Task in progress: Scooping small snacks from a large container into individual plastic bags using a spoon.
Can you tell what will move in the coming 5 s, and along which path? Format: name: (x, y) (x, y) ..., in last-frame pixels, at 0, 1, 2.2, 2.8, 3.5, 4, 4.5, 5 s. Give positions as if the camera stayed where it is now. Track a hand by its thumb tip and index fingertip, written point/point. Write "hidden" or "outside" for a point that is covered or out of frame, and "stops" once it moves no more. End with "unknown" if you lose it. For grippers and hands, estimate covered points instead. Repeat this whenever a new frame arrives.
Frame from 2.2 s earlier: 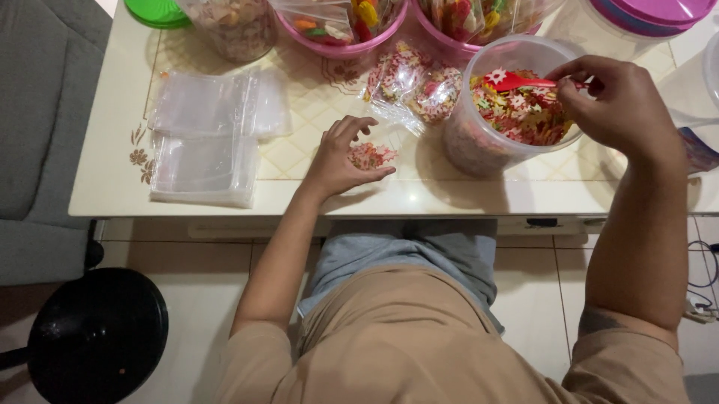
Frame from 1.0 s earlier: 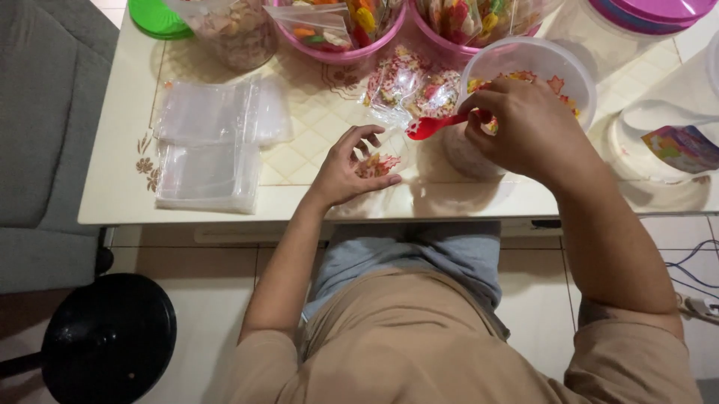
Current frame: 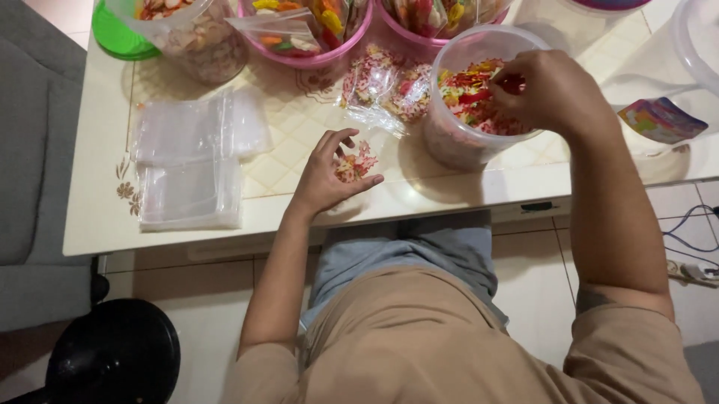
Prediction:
red plastic spoon: (494, 90) (489, 99) (464, 104) (518, 70) (495, 94) (505, 87) stops
right hand: (499, 93)/(502, 80) (501, 105)/(502, 90) (487, 103)/(482, 82) (543, 60)/(547, 58) (509, 93)/(515, 81) (511, 89)/(517, 78) (512, 80)/(519, 67) (516, 81)/(522, 71)

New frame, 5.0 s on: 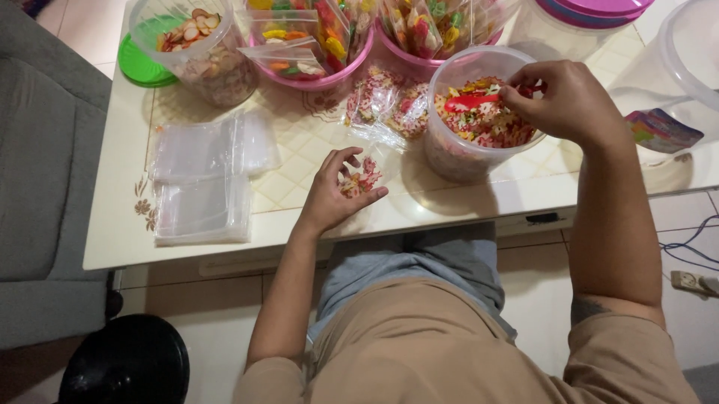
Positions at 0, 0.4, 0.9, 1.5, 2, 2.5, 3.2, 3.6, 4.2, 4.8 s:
red plastic spoon: (497, 98) (503, 92) (433, 140) (488, 110) (493, 94) (496, 93) (440, 136) (504, 85) (488, 121) (488, 121)
small clear plastic bag of flower-shaped snacks: (361, 177) (362, 177) (373, 179) (366, 175) (364, 176) (363, 176) (367, 176) (361, 175) (330, 175) (342, 169)
left hand: (383, 195)/(363, 153) (385, 194)/(365, 150) (402, 198)/(378, 147) (390, 192)/(369, 148) (389, 193)/(369, 149) (389, 192)/(367, 150) (394, 194)/(370, 147) (388, 191)/(363, 145) (277, 145)/(345, 127) (319, 159)/(346, 160)
right hand: (507, 96)/(513, 87) (517, 93)/(525, 84) (443, 141)/(444, 133) (483, 115)/(483, 105) (498, 95)/(509, 81) (507, 93)/(515, 82) (460, 129)/(457, 119) (515, 78)/(525, 80) (376, 208)/(373, 179) (340, 184)/(349, 180)

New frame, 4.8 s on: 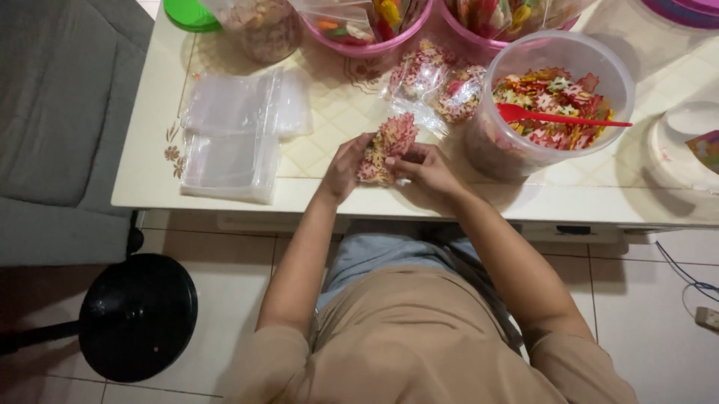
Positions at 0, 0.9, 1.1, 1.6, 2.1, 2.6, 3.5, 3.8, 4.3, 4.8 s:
small clear plastic bag of flower-shaped snacks: (385, 148) (386, 147) (385, 150) (389, 158) (391, 162) (389, 165) (384, 177) (385, 178) (379, 162) (395, 149)
left hand: (364, 133)/(390, 139) (384, 151)/(383, 150) (387, 153)/(386, 150) (387, 149)/(391, 150) (382, 150)/(383, 157) (386, 152)/(389, 153) (392, 155)/(395, 137) (390, 156)/(394, 141) (362, 129)/(377, 126) (386, 156)/(381, 142)
right hand: (382, 163)/(391, 160) (376, 166)/(387, 165) (382, 164)/(388, 158) (377, 161)/(386, 157) (379, 156)/(394, 164) (393, 152)/(400, 164) (397, 149)/(395, 156) (400, 146)/(397, 150) (387, 160)/(391, 158) (400, 138)/(406, 136)

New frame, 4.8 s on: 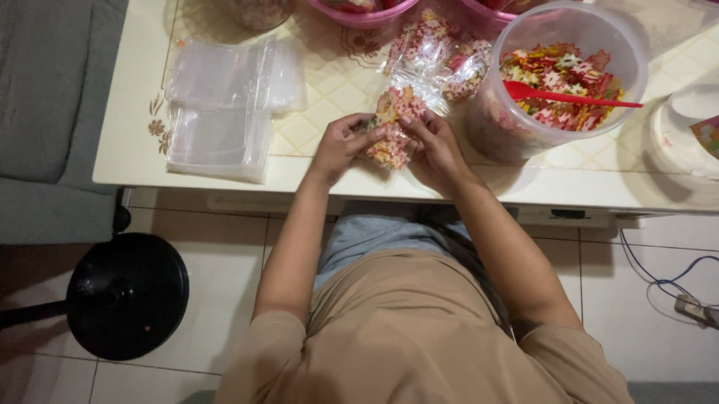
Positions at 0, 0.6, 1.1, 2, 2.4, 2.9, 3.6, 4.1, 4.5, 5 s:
red plastic spoon: (570, 99) (570, 99) (570, 99) (570, 99) (570, 99) (570, 99) (570, 99) (570, 99) (570, 99) (568, 77)
small clear plastic bag of flower-shaped snacks: (394, 128) (353, 119) (337, 111) (341, 103) (343, 101) (344, 108) (354, 106) (362, 130) stops
left hand: (385, 135)/(380, 120) (309, 124)/(322, 103) (315, 91)/(329, 74) (340, 91)/(325, 76) (342, 91)/(332, 69) (300, 87)/(325, 68) (385, 149)/(368, 108) (396, 158)/(366, 85) stops
right hand: (400, 115)/(407, 113) (398, 115)/(395, 115) (379, 124)/(380, 120) (378, 132)/(386, 134) (377, 134)/(383, 133) (383, 131)/(384, 122) (399, 110)/(392, 99) (395, 133)/(389, 114) (529, 84)/(523, 64) (589, 91)/(583, 73)

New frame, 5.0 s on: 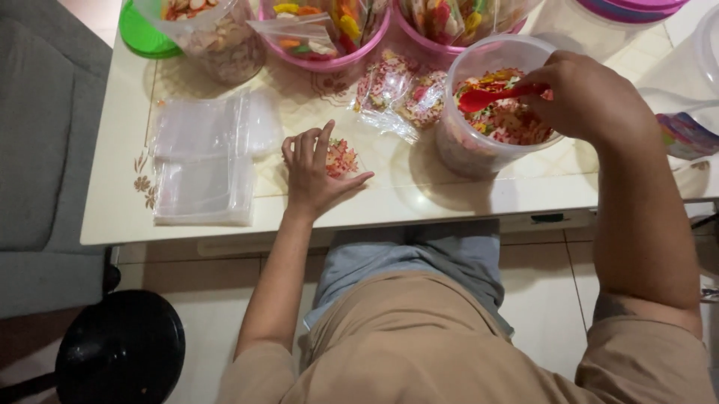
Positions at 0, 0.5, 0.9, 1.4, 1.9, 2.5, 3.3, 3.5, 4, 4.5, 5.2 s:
red plastic spoon: (512, 93) (533, 72) (519, 78) (520, 77) (529, 69) (441, 112) (511, 90) (505, 88) (515, 82) (506, 89) (508, 96)
small clear plastic bag of flower-shaped snacks: (338, 158) (340, 159) (340, 158) (339, 156) (341, 155) (363, 161) (357, 162) stops
left hand: (373, 177)/(332, 120) (374, 177)/(335, 122) (373, 175)/(333, 120) (373, 173)/(333, 118) (374, 168)/(336, 117) (401, 176)/(366, 122) (394, 173)/(356, 132) stops
right hand: (532, 103)/(525, 88) (548, 67)/(553, 60) (519, 86)/(524, 75) (529, 87)/(537, 75) (538, 77)/(549, 66) (456, 116)/(465, 101) (498, 98)/(509, 89) (508, 90)/(516, 76) (518, 85)/(532, 72) (512, 90)/(523, 77) (518, 98)/(524, 85)

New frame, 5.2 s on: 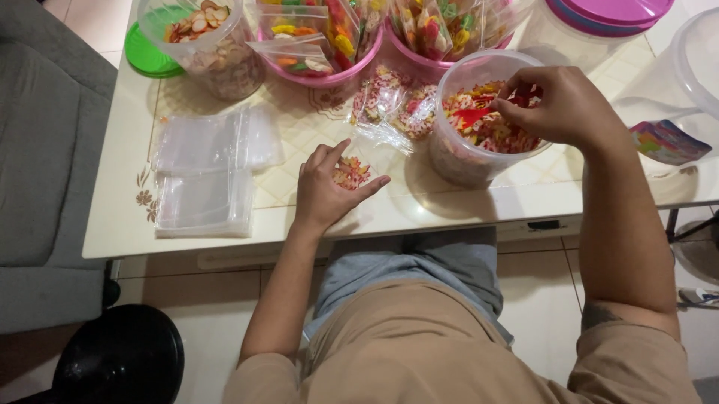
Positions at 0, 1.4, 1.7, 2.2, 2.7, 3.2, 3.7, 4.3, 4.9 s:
red plastic spoon: (494, 108) (485, 82) (501, 89) (495, 97) (479, 105) (462, 104) (500, 111) stops
small clear plastic bag of flower-shaped snacks: (351, 173) (360, 171) (358, 171) (356, 171) (357, 172) (360, 172) (347, 160) (334, 178) (330, 173)
left hand: (385, 182)/(350, 143) (393, 185)/(354, 153) (392, 185)/(353, 149) (390, 185)/(351, 148) (394, 188)/(356, 141) (395, 190)/(353, 139) (366, 182)/(358, 141) (282, 145)/(340, 137) (318, 161)/(329, 166)
right hand: (504, 109)/(509, 97) (501, 78)/(508, 77) (511, 92)/(517, 88) (505, 100)/(515, 87) (493, 107)/(498, 92) (472, 104)/(475, 95) (464, 115)/(461, 97) (337, 198)/(337, 188) (330, 187)/(335, 180)

